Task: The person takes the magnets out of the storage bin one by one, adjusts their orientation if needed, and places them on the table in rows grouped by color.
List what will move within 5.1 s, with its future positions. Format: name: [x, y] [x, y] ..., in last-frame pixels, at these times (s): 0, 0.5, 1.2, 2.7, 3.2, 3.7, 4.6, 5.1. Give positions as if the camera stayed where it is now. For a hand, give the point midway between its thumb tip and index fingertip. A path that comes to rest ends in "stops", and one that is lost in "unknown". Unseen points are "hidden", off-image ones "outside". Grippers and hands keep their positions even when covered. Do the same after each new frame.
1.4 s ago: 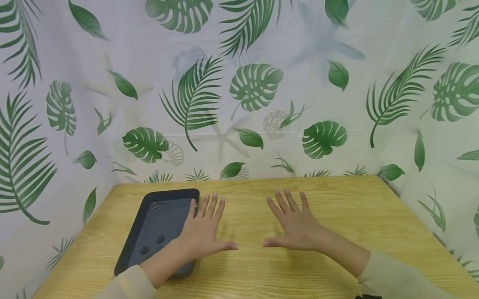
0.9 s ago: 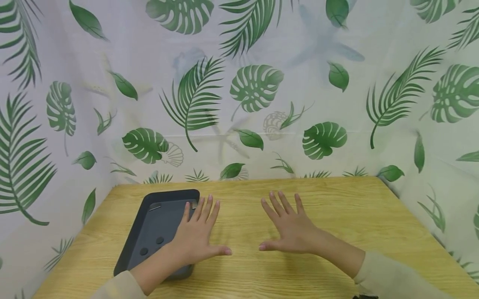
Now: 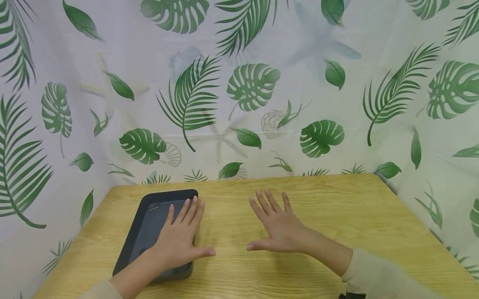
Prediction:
left hand: [220, 218] [206, 223] [189, 229] [157, 236] [154, 238] [152, 240] [152, 241] [153, 244]

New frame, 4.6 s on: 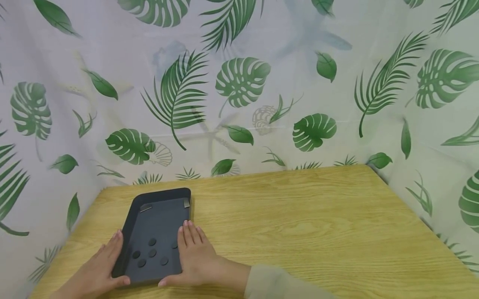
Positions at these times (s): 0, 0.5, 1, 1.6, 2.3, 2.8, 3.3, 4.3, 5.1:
dark gray storage bin: [154, 234] [155, 236] [156, 236] [160, 232] [170, 233] [176, 230] [185, 228] [202, 223] [215, 221]
round black magnet: [164, 261] [164, 261] [164, 261] [169, 259] [180, 259] [186, 257] [196, 253] [211, 248] [224, 246]
round black magnet: [174, 245] [174, 245] [174, 245] [180, 243] [190, 244] [196, 242] [204, 238] [219, 233] [232, 232]
left hand: [146, 244] [146, 247] [147, 246] [150, 244] [161, 245] [168, 243] [177, 239] [192, 233] [204, 231]

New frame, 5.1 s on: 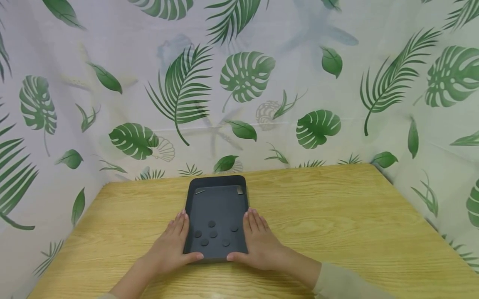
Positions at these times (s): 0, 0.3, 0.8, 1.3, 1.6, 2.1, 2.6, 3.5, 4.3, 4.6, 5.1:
dark gray storage bin: [217, 217] [222, 217] [230, 217] [236, 218] [239, 219] [245, 220] [251, 222] [261, 224] [263, 225] stops
round black magnet: [226, 243] [231, 243] [239, 243] [245, 244] [248, 245] [256, 247] [262, 250] [273, 252] [274, 253] stops
round black magnet: [234, 228] [239, 228] [247, 229] [252, 230] [256, 231] [262, 232] [268, 234] [279, 236] stops
left hand: [206, 226] [211, 226] [218, 227] unknown

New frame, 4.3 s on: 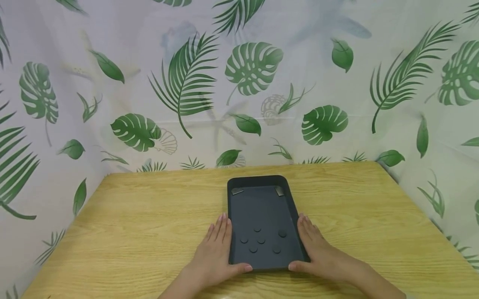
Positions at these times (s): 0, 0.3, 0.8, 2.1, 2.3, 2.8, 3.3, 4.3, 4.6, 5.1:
round black magnet: [276, 249] [276, 252] [277, 253] [277, 254] [277, 254] [277, 254] [277, 253] [274, 247] [272, 238] [276, 227]
right hand: [296, 232] [297, 235] [299, 229] [278, 236] [278, 238] [278, 241] [279, 245] [278, 239] [277, 231] [280, 222]

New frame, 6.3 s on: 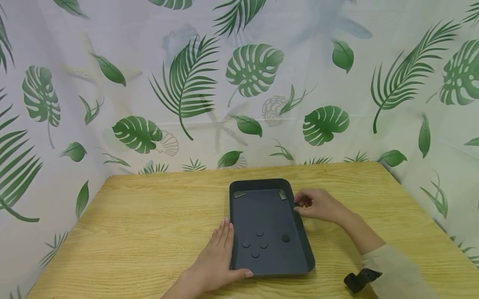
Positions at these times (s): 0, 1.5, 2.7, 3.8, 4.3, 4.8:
round black magnet: [296, 205] [303, 191] stops
right hand: [299, 203] [305, 190] [302, 189] [301, 192] [298, 200] [292, 211]

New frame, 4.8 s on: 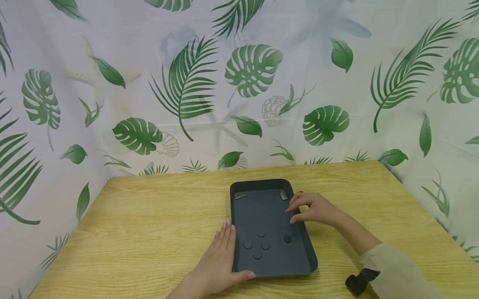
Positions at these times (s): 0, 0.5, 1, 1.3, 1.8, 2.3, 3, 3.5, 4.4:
round black magnet: [287, 238] [287, 238] [287, 238] [287, 238] [278, 234] [275, 234] [274, 230] [276, 226] [285, 211]
right hand: [292, 211] [292, 224] [291, 230] [290, 231] [282, 229] [279, 229] [280, 224] [281, 221] [288, 207]

